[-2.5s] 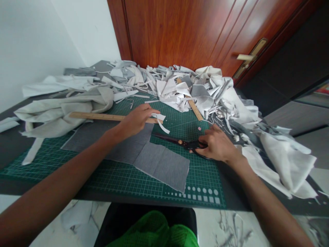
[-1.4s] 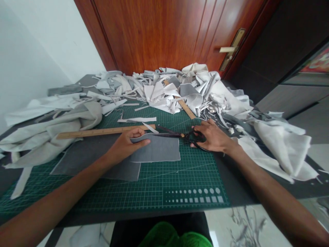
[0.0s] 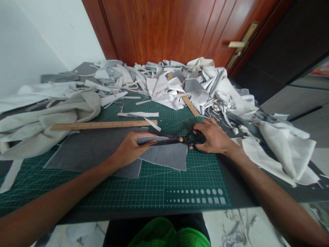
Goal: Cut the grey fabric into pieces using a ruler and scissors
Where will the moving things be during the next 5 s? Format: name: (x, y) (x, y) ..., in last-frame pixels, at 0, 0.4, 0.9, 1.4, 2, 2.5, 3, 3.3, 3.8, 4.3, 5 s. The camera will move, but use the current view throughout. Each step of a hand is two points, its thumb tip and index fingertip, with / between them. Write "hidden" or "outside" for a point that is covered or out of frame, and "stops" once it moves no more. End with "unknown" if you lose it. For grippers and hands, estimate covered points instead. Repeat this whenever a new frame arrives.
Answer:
black tailor scissors: (181, 139) (180, 140) (179, 140) (180, 140) (180, 140) (185, 132) (180, 139) (178, 142) stops
left hand: (158, 143)/(161, 141) (158, 145)/(162, 141) (156, 143)/(161, 140) (156, 142)/(159, 142) (157, 141)/(155, 146) (157, 141)/(160, 139) (157, 144)/(161, 141) (157, 147)/(161, 147) (157, 148)/(159, 151) (158, 148)/(158, 153) (159, 145)/(160, 146)
right hand: (192, 145)/(196, 136) (191, 146)/(194, 136) (190, 146)/(195, 139) (190, 145)/(198, 141) (191, 143)/(201, 141) (194, 139)/(203, 140) (191, 143)/(197, 139) (191, 144)/(196, 139) (190, 145)/(196, 140) (189, 145)/(198, 141) (189, 145)/(198, 142)

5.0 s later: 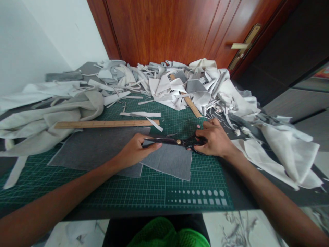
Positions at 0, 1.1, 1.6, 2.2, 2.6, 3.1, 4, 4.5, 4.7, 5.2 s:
black tailor scissors: (179, 142) (180, 143) (181, 143) (180, 143) (182, 141) (182, 142) (181, 142) (181, 142) (181, 142) (186, 132)
left hand: (161, 145)/(162, 146) (159, 149)/(165, 146) (159, 149)/(165, 145) (158, 146)/(161, 150) (159, 145)/(162, 148) (159, 147)/(165, 143) (159, 146)/(162, 148) (159, 146)/(158, 152) (159, 146)/(155, 153) (160, 144)/(166, 142)
right hand: (190, 145)/(200, 143) (193, 146)/(198, 139) (193, 145)/(198, 139) (193, 144)/(199, 141) (194, 145)/(200, 142) (193, 145)/(198, 139) (193, 145)/(200, 140) (193, 145)/(202, 142) (194, 144)/(203, 142) (196, 138)/(206, 139)

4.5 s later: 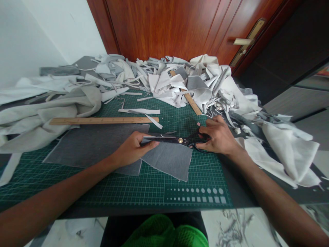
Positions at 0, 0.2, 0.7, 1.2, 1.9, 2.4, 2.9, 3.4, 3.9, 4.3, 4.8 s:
black tailor scissors: (180, 140) (181, 140) (186, 130) (183, 140) stops
left hand: (158, 144)/(157, 150) (158, 143)/(154, 151) (159, 142)/(165, 139) (158, 144)/(165, 140) (157, 146)/(163, 143) (156, 146)/(160, 147) (156, 145)/(160, 147) (157, 144)/(161, 144) (158, 143)/(161, 143) (157, 144)/(161, 143) (158, 143)/(163, 137)
right hand: (192, 142)/(202, 140) (193, 142)/(203, 140) (196, 136)/(206, 137) (197, 142)/(200, 139) (199, 143)/(201, 138) (198, 144)/(201, 139) (197, 144)/(203, 141) stops

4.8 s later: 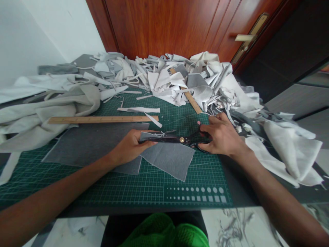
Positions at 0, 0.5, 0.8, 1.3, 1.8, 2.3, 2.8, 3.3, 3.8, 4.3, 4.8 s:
black tailor scissors: (182, 140) (179, 140) (179, 139) (174, 140) (174, 141) (175, 141) (183, 126) (182, 127) (191, 122) (187, 131) (189, 128)
small grey fabric piece: (168, 157) (167, 157) (167, 156) (167, 158) (167, 159) (168, 158) (167, 156) (164, 154) (168, 162) (165, 156) (164, 143)
left hand: (157, 142)/(163, 136) (157, 142)/(162, 136) (157, 140)/(161, 136) (159, 141)/(161, 137) (160, 143)/(163, 130) (160, 142)/(163, 133) (159, 141)/(163, 136) (147, 126)/(161, 129) (161, 148)/(167, 141) (155, 138)/(154, 139) (152, 132)/(153, 121)
right hand: (196, 141)/(203, 137) (193, 141)/(202, 139) (194, 139)/(205, 140) (190, 142)/(198, 141) (189, 142)/(199, 142) (190, 141)/(199, 142) (195, 132)/(205, 137) (195, 132)/(205, 136) (196, 131)/(206, 131) (194, 140)/(200, 130) (197, 137)/(203, 130)

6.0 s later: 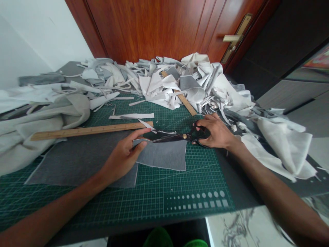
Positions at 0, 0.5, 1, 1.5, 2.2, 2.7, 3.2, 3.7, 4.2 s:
black tailor scissors: (185, 137) (187, 123) (192, 119) (197, 113) (199, 114) (197, 113) (199, 117) stops
small grey fabric piece: (160, 154) (163, 163) stops
long wooden ruler: (93, 130) (95, 131) (84, 126) (68, 147) (159, 154) (157, 156) (157, 157) (158, 151) (159, 151)
small pink chalk: (195, 125) (195, 125) (195, 125) (195, 125) (195, 125) (195, 125) (195, 127) (190, 130) (184, 133)
left hand: (148, 141)/(151, 131) (125, 132)/(128, 122) (102, 128)/(110, 123) (103, 147)/(116, 134) (157, 160)/(164, 155) (161, 180)/(167, 160) (164, 178)/(168, 158) (164, 172)/(168, 153) (164, 174)/(168, 154)
right hand: (196, 139)/(199, 132) (198, 130)/(203, 127) (199, 126)/(205, 123) (204, 122)/(211, 119) (206, 122)/(211, 115) (203, 121)/(199, 117) (195, 127)/(193, 126) (191, 130)/(190, 131) (183, 136)/(183, 136)

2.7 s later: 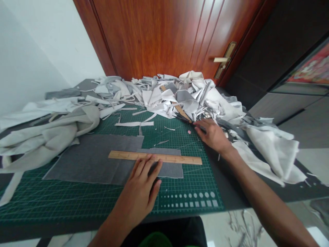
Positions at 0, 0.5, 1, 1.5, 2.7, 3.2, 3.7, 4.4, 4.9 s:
small pink chalk: (189, 132) (190, 134) (184, 136) (179, 139) (139, 149) (143, 149) (140, 149) (152, 150) (167, 149)
left hand: (158, 180)/(164, 163) (160, 178)/(165, 161) (160, 173)/(165, 156) (161, 175)/(165, 157) stops
right hand: (196, 129)/(193, 125) (190, 134)/(189, 134) (186, 137)/(185, 138) (178, 141)/(178, 142) (140, 150)/(141, 153) (145, 150)/(145, 152) (142, 149)/(143, 151) (153, 149)/(154, 152) (168, 150)/(169, 151)

